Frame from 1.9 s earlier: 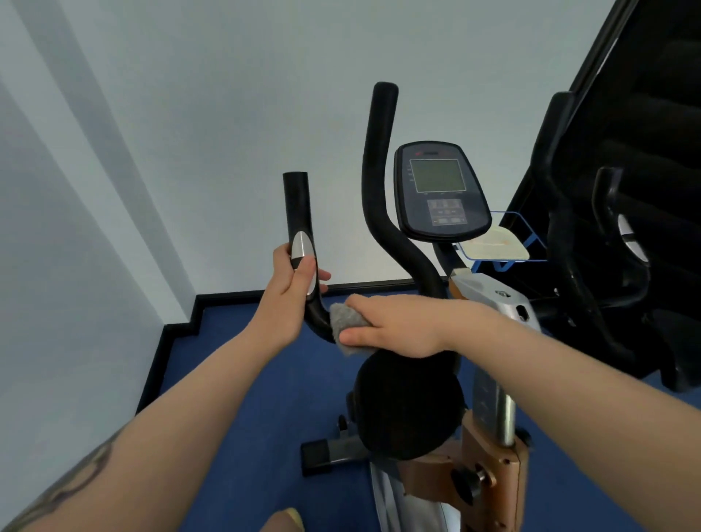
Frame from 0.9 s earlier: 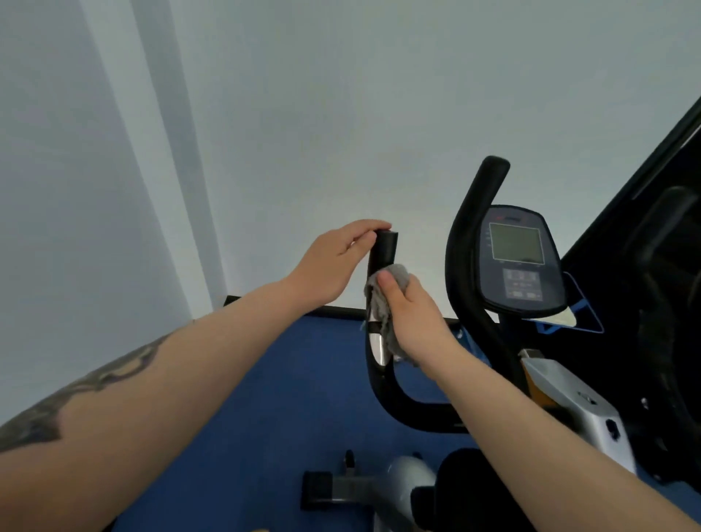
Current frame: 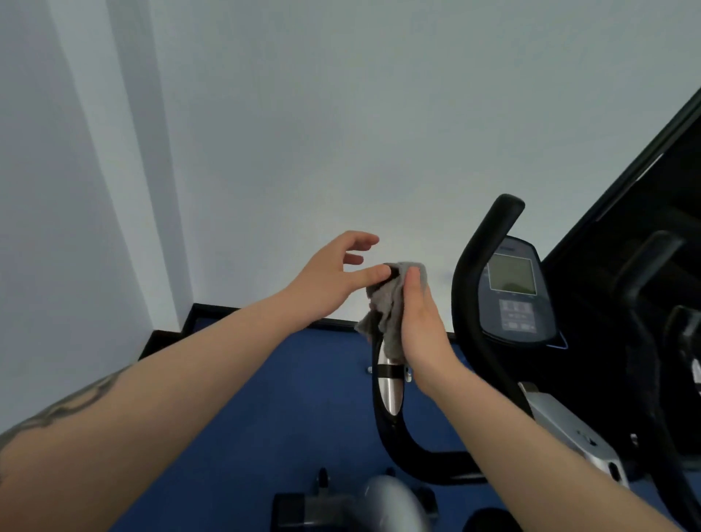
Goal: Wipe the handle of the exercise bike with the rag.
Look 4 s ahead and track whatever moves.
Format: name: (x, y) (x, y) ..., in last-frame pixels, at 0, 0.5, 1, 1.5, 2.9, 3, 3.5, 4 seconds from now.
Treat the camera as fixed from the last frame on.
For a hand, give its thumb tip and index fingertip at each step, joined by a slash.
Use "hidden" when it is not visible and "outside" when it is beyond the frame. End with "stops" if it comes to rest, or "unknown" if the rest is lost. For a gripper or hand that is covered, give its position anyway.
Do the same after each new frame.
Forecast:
gray cleaning rag: (392, 305) (394, 375) (414, 449) (428, 452) (433, 455) (403, 443) (415, 445) (408, 444)
left hand: (387, 264)/(380, 237) (383, 296)/(394, 299) (382, 325)/(391, 323) (395, 335)/(372, 291) (405, 327)/(396, 345) (404, 326)/(396, 347) (415, 349)/(392, 358) (417, 352)/(398, 361)
right hand: (407, 265)/(377, 272) (381, 349)/(382, 337) (400, 459)/(400, 439) (415, 467)/(418, 447) (418, 478)/(425, 439) (377, 460)/(405, 439) (394, 456)/(409, 437) (381, 445)/(398, 438)

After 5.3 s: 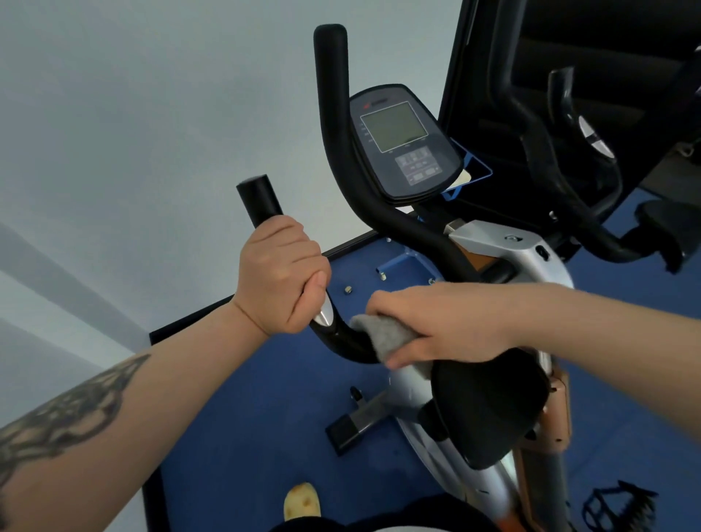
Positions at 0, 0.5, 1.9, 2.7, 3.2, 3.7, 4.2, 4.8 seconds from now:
gray cleaning rag: (388, 336) (379, 336) (473, 360) (472, 350) (476, 354) (491, 358) (484, 346) (492, 362)
left hand: (319, 255)/(316, 274) (320, 260)/(322, 281) (427, 366)/(438, 354) (426, 374)/(429, 361) (429, 375)/(433, 365) (433, 377)/(435, 367) (431, 377)/(436, 372) (429, 372)/(431, 359)
right hand: (379, 365)/(377, 330) (367, 369)/(376, 326) (487, 321)/(478, 325) (495, 337)/(479, 302) (500, 326)/(490, 315) (518, 337)/(514, 341) (510, 306)/(508, 340) (502, 342)/(506, 334)

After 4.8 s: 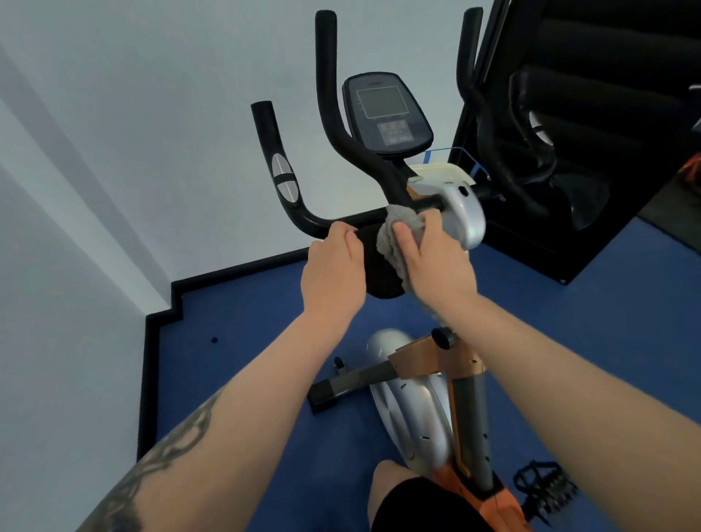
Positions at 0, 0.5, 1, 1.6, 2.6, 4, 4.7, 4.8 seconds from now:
gray cleaning rag: (398, 241) (396, 233) (468, 183) (423, 179) (446, 180) (416, 181) (431, 179) (445, 186)
left hand: (347, 229)/(357, 234) (351, 218)/(355, 237) (398, 184)/(387, 164) (404, 196)/(366, 151) stops
right hand: (401, 219)/(414, 228) (395, 211)/(414, 227) (473, 178)/(479, 166) (423, 176)/(418, 177) (451, 188)/(450, 162) (421, 178)/(415, 175) (435, 184)/(429, 175) (444, 201)/(443, 177)

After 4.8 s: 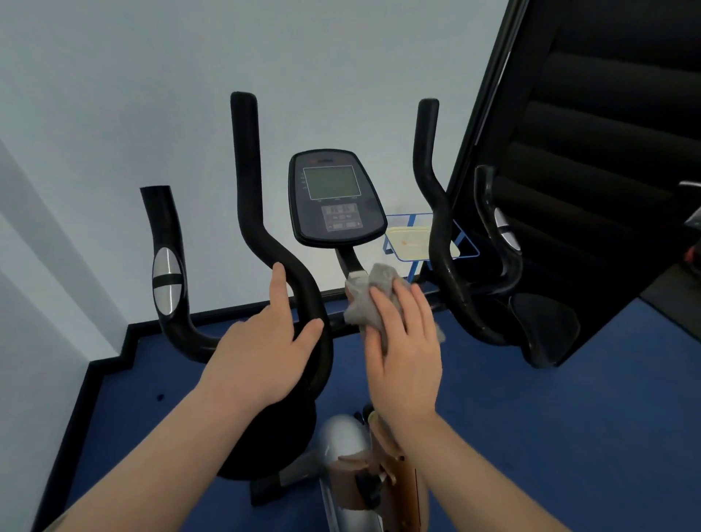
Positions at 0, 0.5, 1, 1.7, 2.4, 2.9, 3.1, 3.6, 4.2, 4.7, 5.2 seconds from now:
gray cleaning rag: (376, 301) (369, 284) (361, 285) (353, 283) (357, 283) (350, 282) (361, 285) (367, 294) (360, 286) (347, 279) (365, 284)
right hand: (372, 321)/(374, 289) (375, 291)/(371, 284) (362, 289)/(362, 286) (351, 284)/(353, 274) (361, 277)/(365, 275) (363, 275)/(360, 277) (370, 293)/(369, 286) (370, 310)/(368, 292) (362, 293)/(361, 281) (360, 277)/(359, 270) (368, 286)/(368, 289)

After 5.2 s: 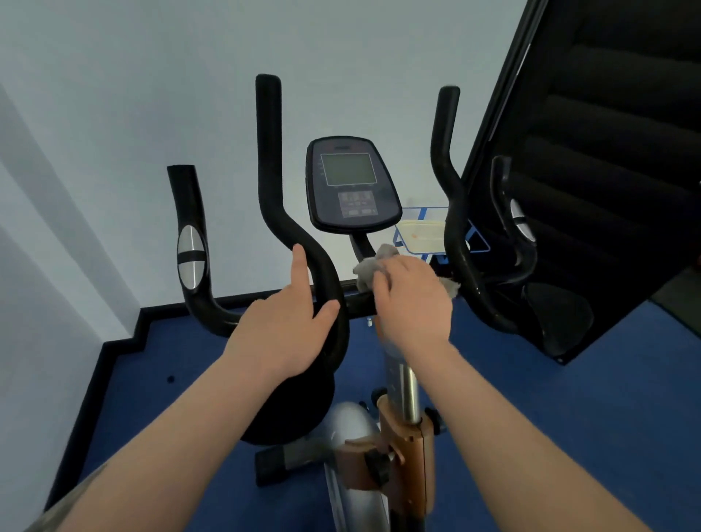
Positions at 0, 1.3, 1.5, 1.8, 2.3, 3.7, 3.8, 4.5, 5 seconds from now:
gray cleaning rag: (380, 269) (362, 289) (362, 287) (383, 292) (396, 275) (385, 188) (357, 167) (338, 169) (340, 182)
left hand: (332, 296)/(299, 237) (332, 295)/(298, 238) (332, 296)/(298, 237) (332, 296)/(298, 238) (331, 296)/(298, 237) (297, 181)/(303, 150) (300, 186)/(311, 153) (285, 183)/(262, 140) (289, 174)/(277, 162)
right hand: (384, 270)/(383, 274) (359, 270)/(363, 297) (365, 280)/(366, 306) (384, 304)/(380, 285) (413, 257)/(410, 282) (386, 163)/(377, 169) (360, 164)/(359, 157) (325, 180)/(314, 154) (318, 192)/(312, 164)

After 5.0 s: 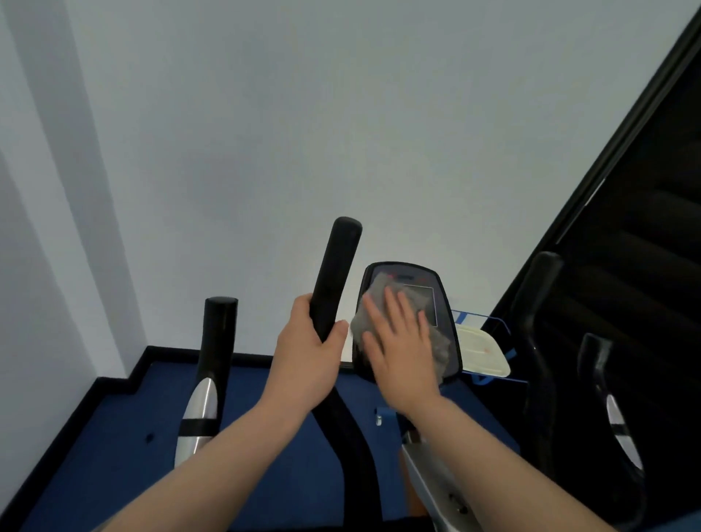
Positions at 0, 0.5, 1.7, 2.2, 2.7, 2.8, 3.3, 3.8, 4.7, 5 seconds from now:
gray cleaning rag: (396, 324) (424, 323) (413, 293) (402, 329) (434, 299) (422, 287) (377, 324) (431, 318) (380, 318) (348, 368)
left hand: (343, 316)/(333, 304) (340, 318)/(332, 304) (338, 319)/(334, 309) (342, 318)/(335, 307) (339, 319)/(334, 306) (339, 320)/(334, 307) (342, 317)/(333, 309) (340, 319)/(334, 307) (343, 316)/(334, 306) (315, 338)/(323, 313)
right hand: (369, 329)/(368, 293) (401, 327)/(402, 291) (388, 274)/(399, 246) (370, 342)/(375, 303) (424, 274)/(441, 266) (410, 266)/(418, 259) (351, 353)/(341, 331) (410, 325)/(425, 294) (359, 331)/(347, 314) (349, 336)/(321, 350)

